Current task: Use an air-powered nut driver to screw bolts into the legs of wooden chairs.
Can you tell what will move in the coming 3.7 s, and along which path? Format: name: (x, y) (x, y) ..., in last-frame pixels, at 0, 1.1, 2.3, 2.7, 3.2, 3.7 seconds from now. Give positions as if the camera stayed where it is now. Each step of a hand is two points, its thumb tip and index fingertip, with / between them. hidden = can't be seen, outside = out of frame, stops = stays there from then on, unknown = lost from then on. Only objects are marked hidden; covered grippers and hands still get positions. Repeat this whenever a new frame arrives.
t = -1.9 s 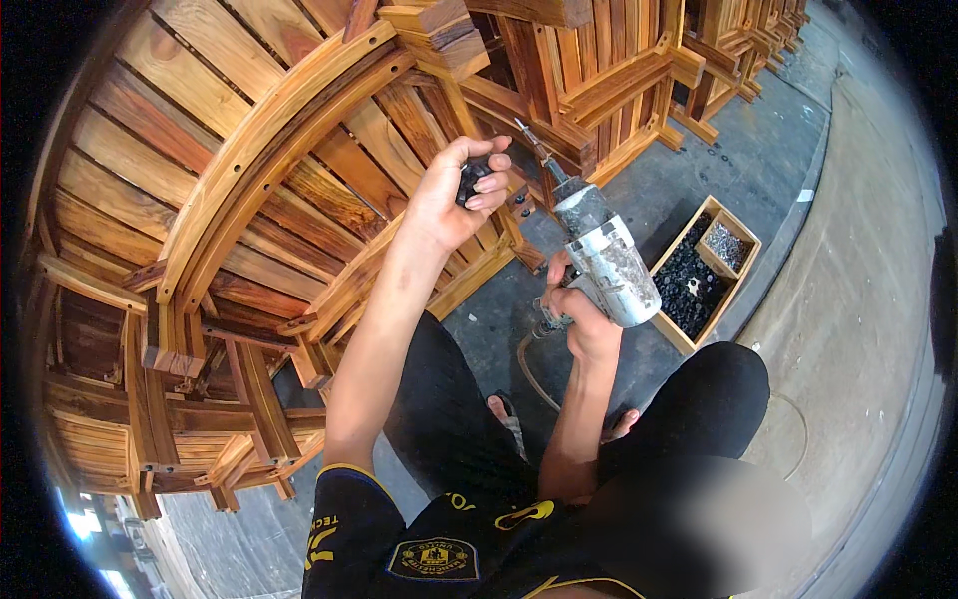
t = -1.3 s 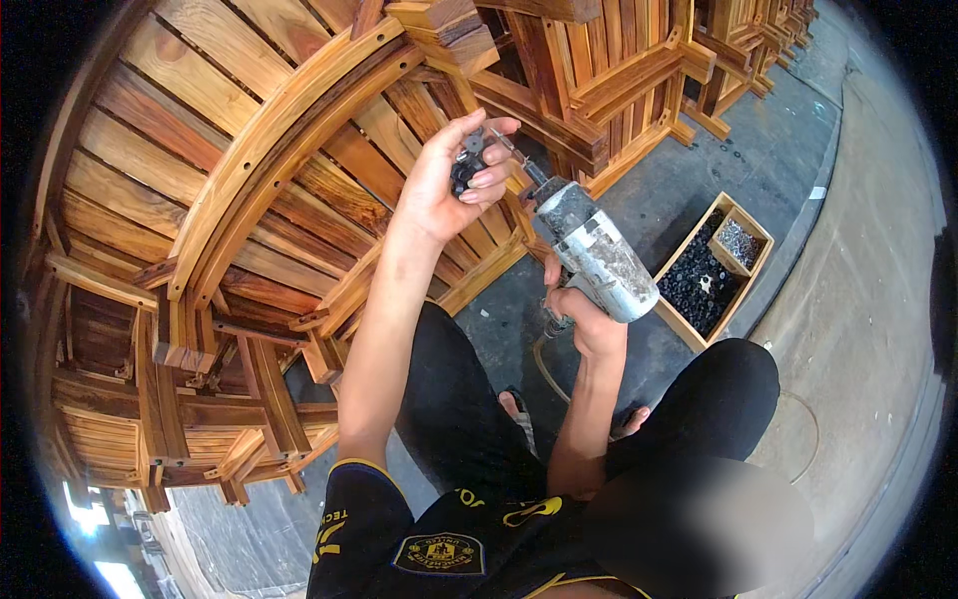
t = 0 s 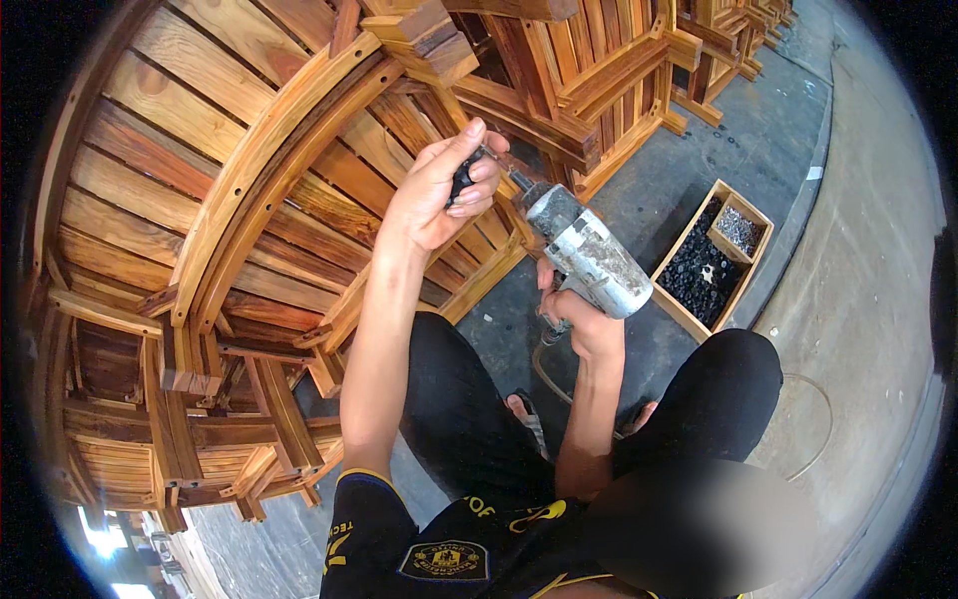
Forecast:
silver pneumatic nut driver: (584, 252) (637, 203) (623, 164) (624, 142) (625, 140) (636, 128)
handful of black plastic foot pads: (464, 177) (488, 126) (503, 117) (509, 115) (489, 167) (471, 216)
left hand: (473, 122)/(502, 149) (481, 69)/(527, 94) (490, 59)/(532, 72) (488, 58)/(525, 63) unknown
right hand: (554, 305)/(550, 265) (603, 261)/(597, 218) (603, 218)/(589, 186) (601, 209)/(589, 166) (602, 203)/(588, 159) (613, 207)/(600, 161)

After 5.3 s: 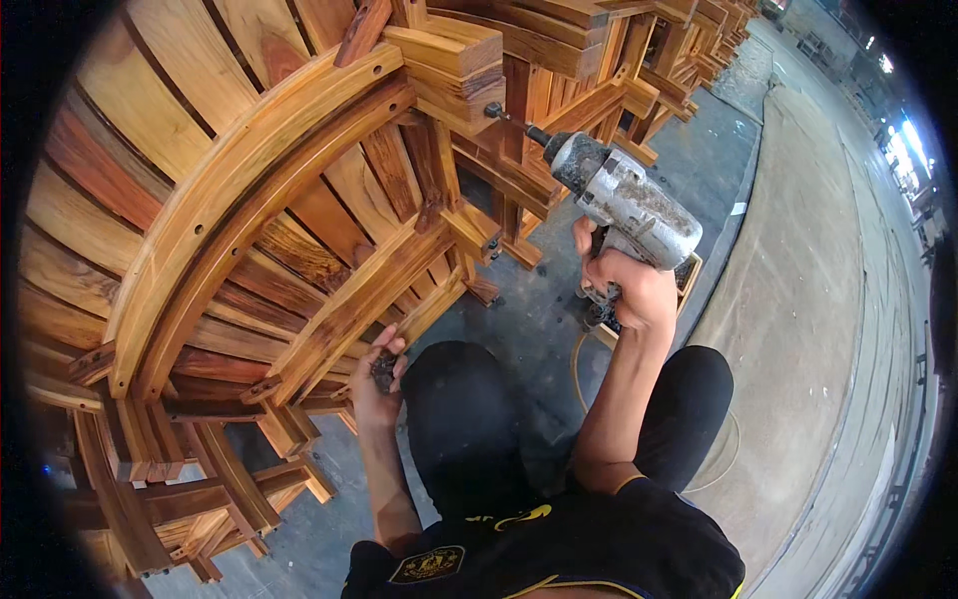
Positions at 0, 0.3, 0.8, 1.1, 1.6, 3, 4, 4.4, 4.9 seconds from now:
silver pneumatic nut driver: (627, 205) (622, 202) (618, 201) (617, 199) (617, 199) (587, 267) (502, 299) (497, 291) (506, 288)
handful of black plastic foot pads: (383, 370) (386, 374) (387, 385) (389, 386) (397, 393) (356, 334) (368, 267) (378, 264) (383, 267)
left hand: (374, 345)/(389, 328) (371, 346)/(384, 338) (374, 362)/(390, 347) (377, 358)/(388, 343) (377, 359)/(395, 357) (347, 288)/(368, 290) (370, 197)/(385, 219) (368, 197)/(389, 208) (378, 199)/(397, 207)
right hand: (598, 270)/(594, 221) (596, 268)/(592, 221) (591, 271)/(589, 220) (591, 269)/(588, 216) (594, 265)/(585, 218) (567, 324)/(563, 267) (504, 344)/(509, 324) (497, 339)/(497, 305) (501, 331)/(503, 308)

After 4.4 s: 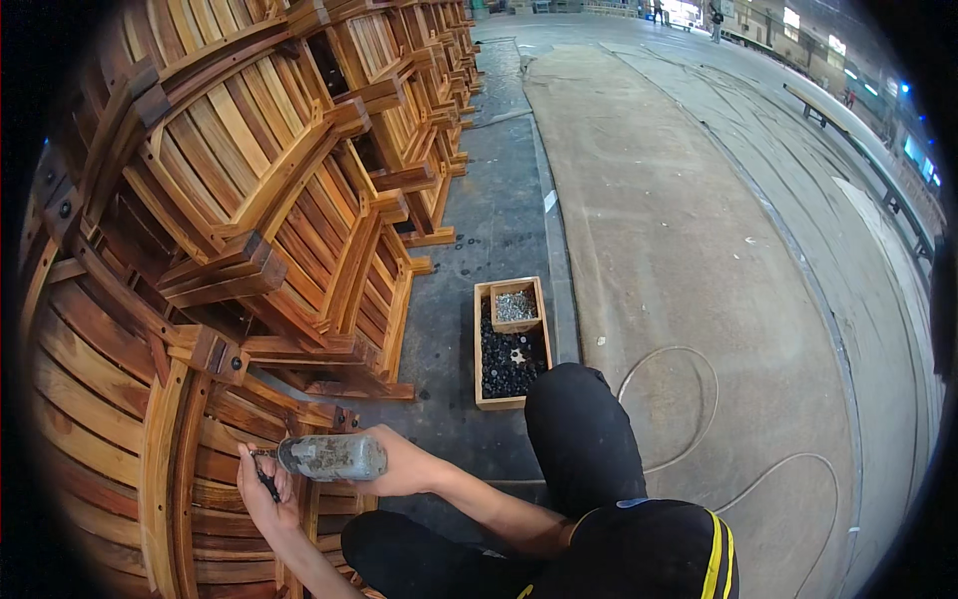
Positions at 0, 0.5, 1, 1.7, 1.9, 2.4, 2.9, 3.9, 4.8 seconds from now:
silver pneumatic nut driver: (334, 457) (336, 452) (333, 452) (338, 442) (342, 441) (356, 429) (364, 422) (359, 434) (358, 433)
handful of black plastic foot pads: (268, 481) (270, 481) (271, 497) (283, 533) (317, 577) (357, 565) (334, 527) (270, 476) (263, 469)
left hand: (234, 445)/(251, 444) (238, 444)/(253, 441) (236, 458)/(242, 436) (254, 508)/(254, 487) (295, 564)/(298, 552) (336, 553)/(343, 539) (323, 509)/(329, 497) (251, 449)/(263, 445) (235, 426)/(254, 429)
right hand: (357, 486)/(342, 465) (354, 481)/(345, 465) (347, 486)/(330, 466) (353, 481)/(331, 457) (356, 480)/(336, 453) (371, 470)/(343, 446) (381, 472)/(349, 446) (380, 475)/(345, 452) (379, 475)/(342, 445)

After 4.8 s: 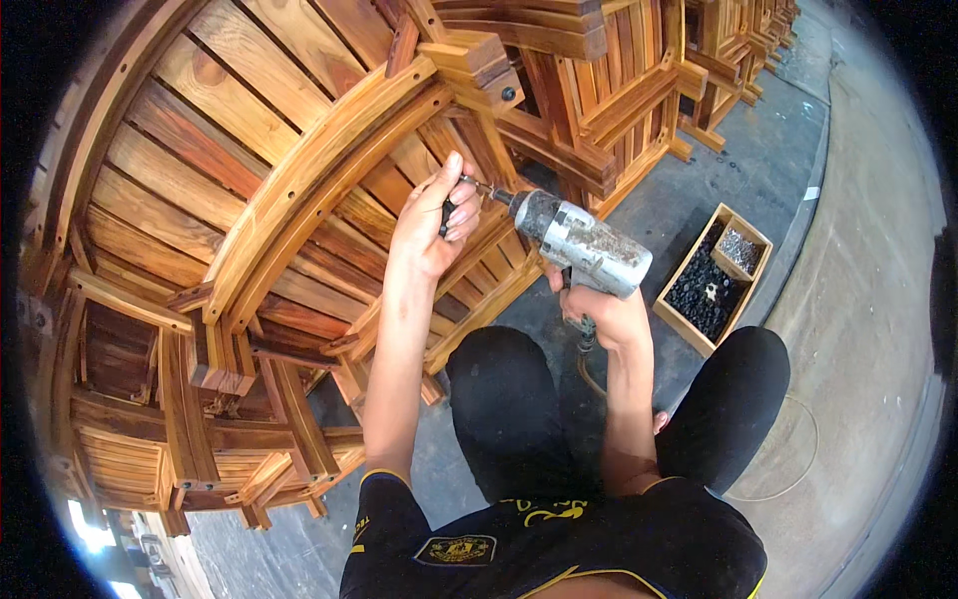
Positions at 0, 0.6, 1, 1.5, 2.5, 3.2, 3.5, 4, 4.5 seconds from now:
silver pneumatic nut driver: (584, 246) (625, 205) (626, 145) (633, 137) (655, 111) (639, 112) (637, 112) (628, 111) (633, 118)
handful of black plastic foot pads: (448, 216) (493, 152) (497, 127) (497, 128) (481, 288) hidden hidden hidden hidden
round black foot pad with screw: hidden (516, 114) (515, 67) (515, 65) (510, 60) (506, 60) (505, 59) (494, 61) (507, 63)
left hand: (449, 157)/(468, 172) (494, 100)/(533, 114) (504, 81)/(526, 72) (502, 83)/(522, 72) (488, 258)/(505, 260) (499, 349)/(519, 339) (484, 349)/(502, 338) (488, 354)/(500, 347) (502, 380)/(512, 377)
right hand: (570, 299)/(557, 245) (601, 256)/(594, 213) (601, 203)/(595, 164) (611, 199)/(601, 155) (645, 193)/(637, 143) (626, 192)/(614, 143) stops

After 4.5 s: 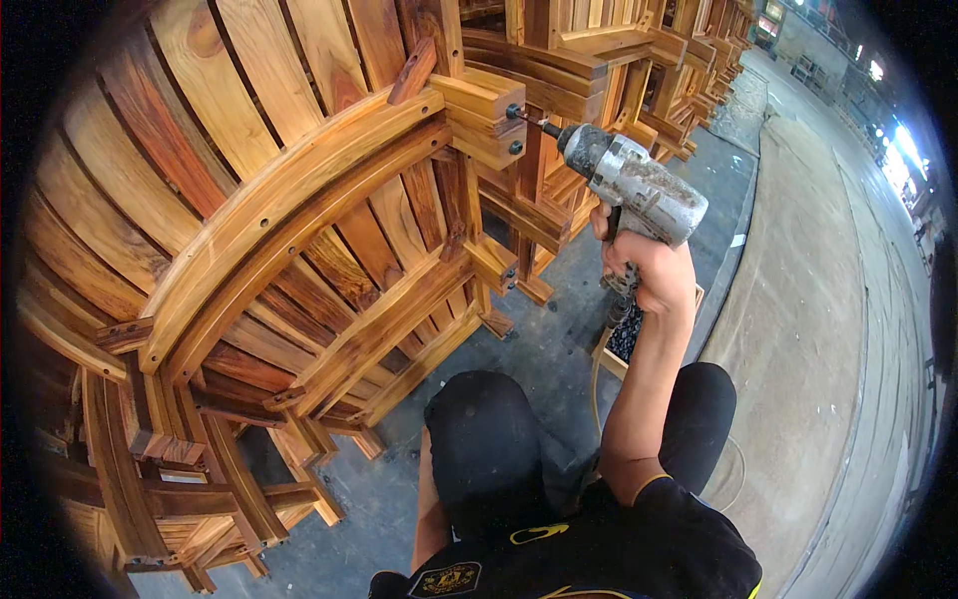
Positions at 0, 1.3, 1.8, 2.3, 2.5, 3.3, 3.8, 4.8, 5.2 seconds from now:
silver pneumatic nut driver: (635, 186) (528, 318) (434, 415) (460, 507) (447, 509) stops
handful of black plastic foot pads: hidden (404, 347) (368, 444) (402, 502) (391, 498) (391, 499) (383, 482) stops
left hand: (445, 429)/(456, 425) (384, 315)/(402, 315) (343, 415)/(360, 420) (392, 477)/(404, 489) (393, 471)/(401, 484) (384, 482)/(389, 480) (376, 466)/(385, 468) stops
right hand: (618, 252)/(609, 207) (522, 365)/(504, 334) (468, 425)/(439, 390) (494, 495)/(463, 489) (476, 502)/(452, 494) (471, 491)/(453, 485) (477, 509)/(456, 487) (477, 504)/(461, 489) (474, 498)/(456, 491)

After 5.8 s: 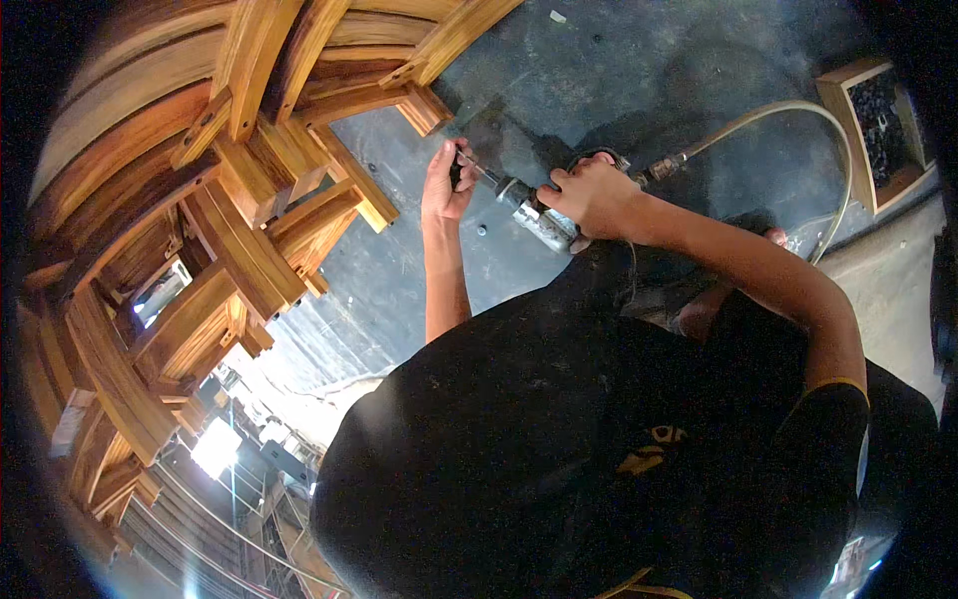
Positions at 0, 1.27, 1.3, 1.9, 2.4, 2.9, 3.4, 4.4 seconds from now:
left hand: (443, 139)/(459, 142) (443, 137)/(464, 152) (443, 135)/(464, 152) (465, 136)/(474, 152) (453, 141)/(476, 148) (459, 144)/(475, 155) (457, 146)/(473, 156) (449, 141)/(467, 148)
right hand: (583, 213)/(557, 198) (577, 215)/(553, 200) (576, 215)/(553, 200) (572, 213)/(555, 199) (572, 215)/(553, 200) (572, 215)/(554, 202) (571, 218)/(552, 203) (541, 206)/(534, 195)

